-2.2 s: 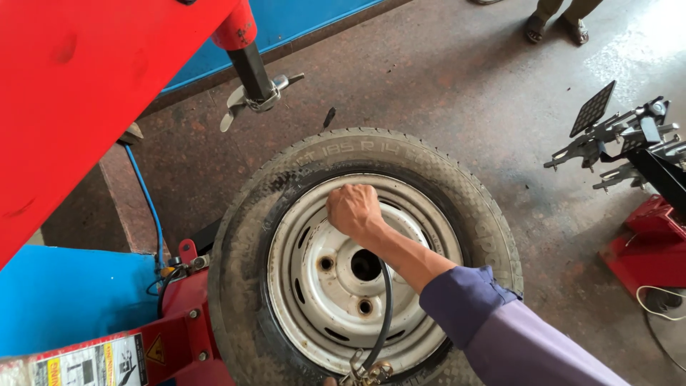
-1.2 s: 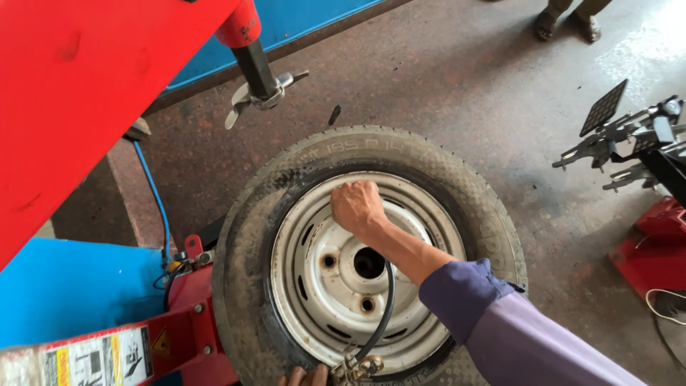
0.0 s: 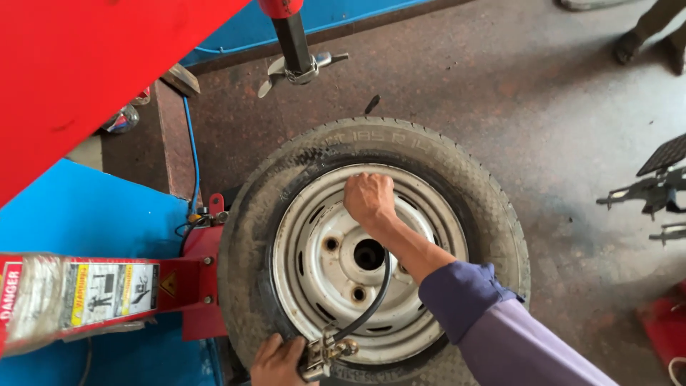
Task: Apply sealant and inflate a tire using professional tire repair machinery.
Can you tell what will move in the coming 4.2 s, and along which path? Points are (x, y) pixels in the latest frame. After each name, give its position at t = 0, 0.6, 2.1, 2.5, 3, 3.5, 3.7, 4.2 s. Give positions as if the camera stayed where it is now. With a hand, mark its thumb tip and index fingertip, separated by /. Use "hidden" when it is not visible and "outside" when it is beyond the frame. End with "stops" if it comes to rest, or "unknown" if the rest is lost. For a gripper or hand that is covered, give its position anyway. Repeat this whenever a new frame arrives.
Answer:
left hand: (313, 366)/(297, 337) (313, 363)/(301, 348) (305, 369)/(299, 343) (305, 358)/(298, 347) (305, 360)/(300, 341) (309, 362)/(304, 333) (309, 367)/(303, 334) (303, 356)/(300, 346)
right hand: (354, 192)/(357, 199) (348, 185)/(358, 200) (345, 184)/(355, 193) (345, 183)/(354, 191) (349, 185)/(359, 196) (353, 189)/(359, 178) (359, 194)/(357, 169) (350, 186)/(355, 169)

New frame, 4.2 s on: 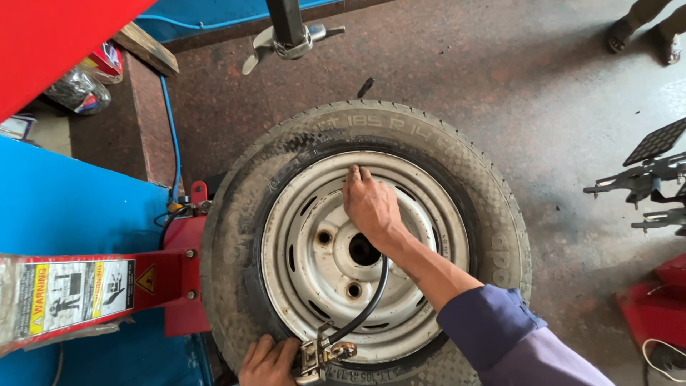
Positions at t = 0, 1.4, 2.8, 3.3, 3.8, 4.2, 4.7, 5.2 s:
tire inflator gauge with black hose: (318, 356) (318, 349) (333, 335) (339, 333) (340, 324) (324, 325) (335, 321) (337, 315)
left hand: (294, 355)/(291, 344) (303, 361)/(292, 336) (314, 351)/(310, 327) (318, 347)/(316, 334) (320, 343)/(319, 329) (311, 335)/(310, 319) (316, 337)/(317, 325) (316, 332)/(317, 320)
right hand: (350, 183)/(355, 166) (350, 162)/(362, 176) (361, 165)/(369, 171) (357, 184)/(368, 191) (350, 179)/(363, 185) (355, 179)/(364, 186) stops

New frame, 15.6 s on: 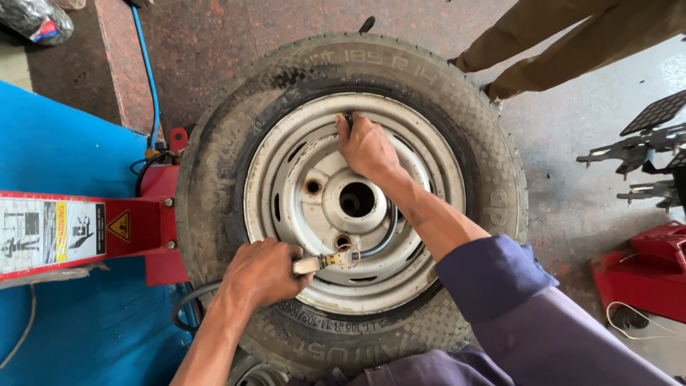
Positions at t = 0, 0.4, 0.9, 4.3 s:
tire inflator gauge with black hose: (323, 262) (316, 271) (322, 267) (489, 114)
right hand: (338, 118)/(351, 125) (334, 122)/(345, 132) (331, 118)/(343, 129) (667, 62)/(640, 43)

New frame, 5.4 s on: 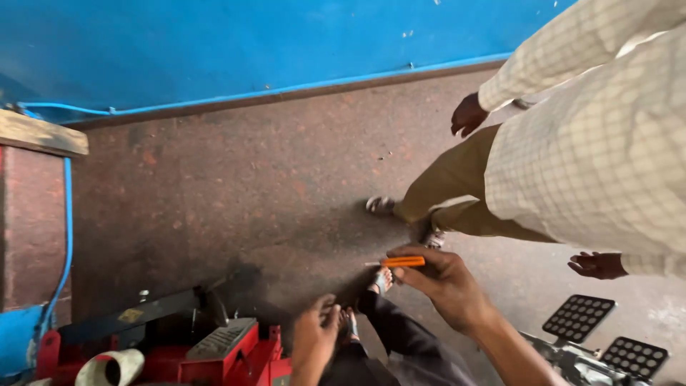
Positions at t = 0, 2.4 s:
left hand: (336, 306)/(332, 297) (338, 174)/(339, 177)

